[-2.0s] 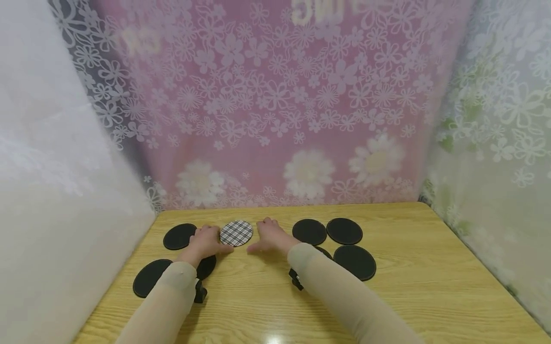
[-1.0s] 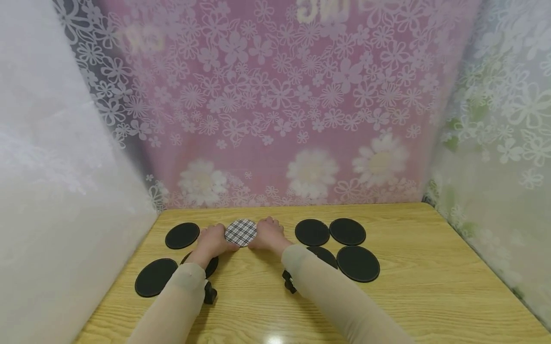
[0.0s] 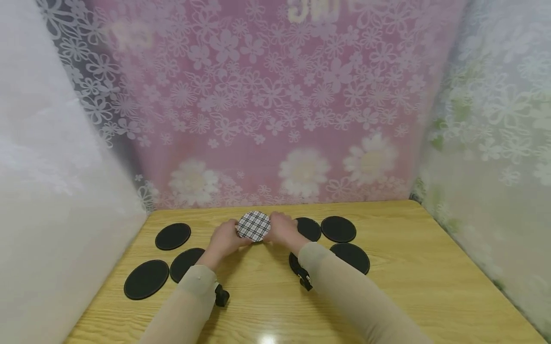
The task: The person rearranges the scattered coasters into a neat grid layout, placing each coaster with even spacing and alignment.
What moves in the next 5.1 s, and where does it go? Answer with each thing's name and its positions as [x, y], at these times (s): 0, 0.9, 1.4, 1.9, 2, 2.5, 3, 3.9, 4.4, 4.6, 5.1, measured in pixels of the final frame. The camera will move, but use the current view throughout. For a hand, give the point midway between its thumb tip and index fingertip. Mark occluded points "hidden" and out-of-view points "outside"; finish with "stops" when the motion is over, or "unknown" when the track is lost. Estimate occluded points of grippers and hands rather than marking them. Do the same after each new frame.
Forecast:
plaid round coaster: [254, 226] [268, 230] stops
left hand: [251, 232] [264, 237] [265, 239] [266, 239] [266, 239] [251, 232] [219, 238] [192, 264] [187, 269] stops
right hand: [273, 230] [285, 232] [287, 234] [287, 234] [287, 234] [273, 225] [244, 239] [220, 261] [213, 267] stops

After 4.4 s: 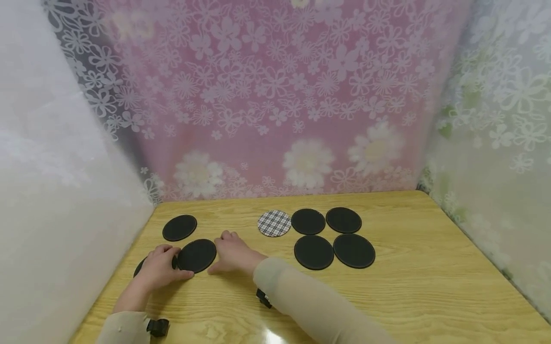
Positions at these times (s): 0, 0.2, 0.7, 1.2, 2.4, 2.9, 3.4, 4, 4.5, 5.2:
black round coaster: [196, 256] [196, 256] [197, 256] [198, 253] [239, 242] [260, 249] [269, 255] [271, 254] stops
left hand: [194, 260] [194, 261] [194, 262] [196, 259] [235, 248] [253, 254] [263, 261] [265, 262] [267, 261] [266, 256]
right hand: [219, 258] [218, 258] [218, 257] [220, 254] [257, 244] [277, 247] [284, 251] [287, 250] [290, 248] [291, 246]

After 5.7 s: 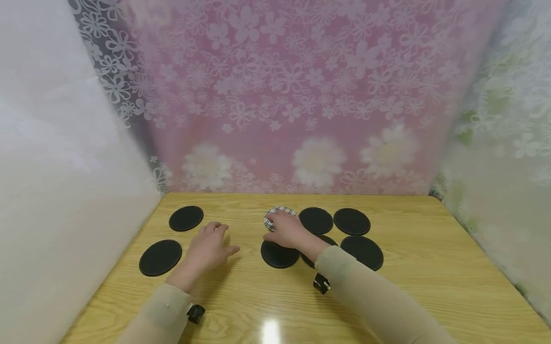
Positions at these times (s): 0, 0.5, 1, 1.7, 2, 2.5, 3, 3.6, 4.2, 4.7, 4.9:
black round coaster: [186, 218] [186, 218] [188, 217] [190, 218] [197, 223] [208, 226] [214, 223] [230, 217] [243, 218] stops
left hand: [239, 237] [210, 220] [194, 219] [189, 222] [196, 227] [208, 229] [214, 228] [229, 223] [241, 223] [245, 223] [246, 224]
right hand: [270, 226] [243, 216] [230, 217] [229, 221] [231, 225] [232, 230] [234, 228] [249, 221] [261, 220] stops

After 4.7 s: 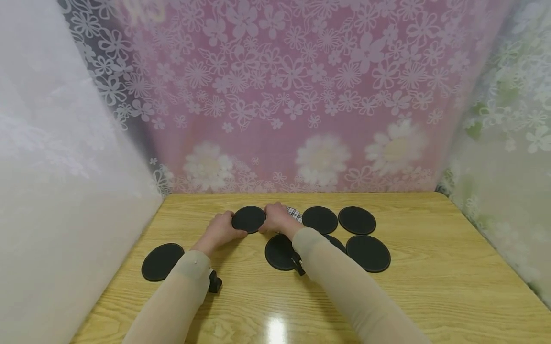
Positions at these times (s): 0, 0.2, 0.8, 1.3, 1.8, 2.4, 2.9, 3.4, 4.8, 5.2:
black round coaster: [163, 262] [163, 262] [163, 262] [163, 262] [163, 262] [163, 263] [163, 262] [165, 262] [216, 243] [228, 246]
left hand: [248, 224] [249, 225] [245, 221] [227, 226] [196, 239] [173, 251] [164, 262] [164, 268] [212, 248] [224, 252]
right hand: [267, 221] [267, 222] [269, 219] [255, 217] [228, 232] [212, 244] [200, 254] [198, 260] [235, 245] [247, 248]

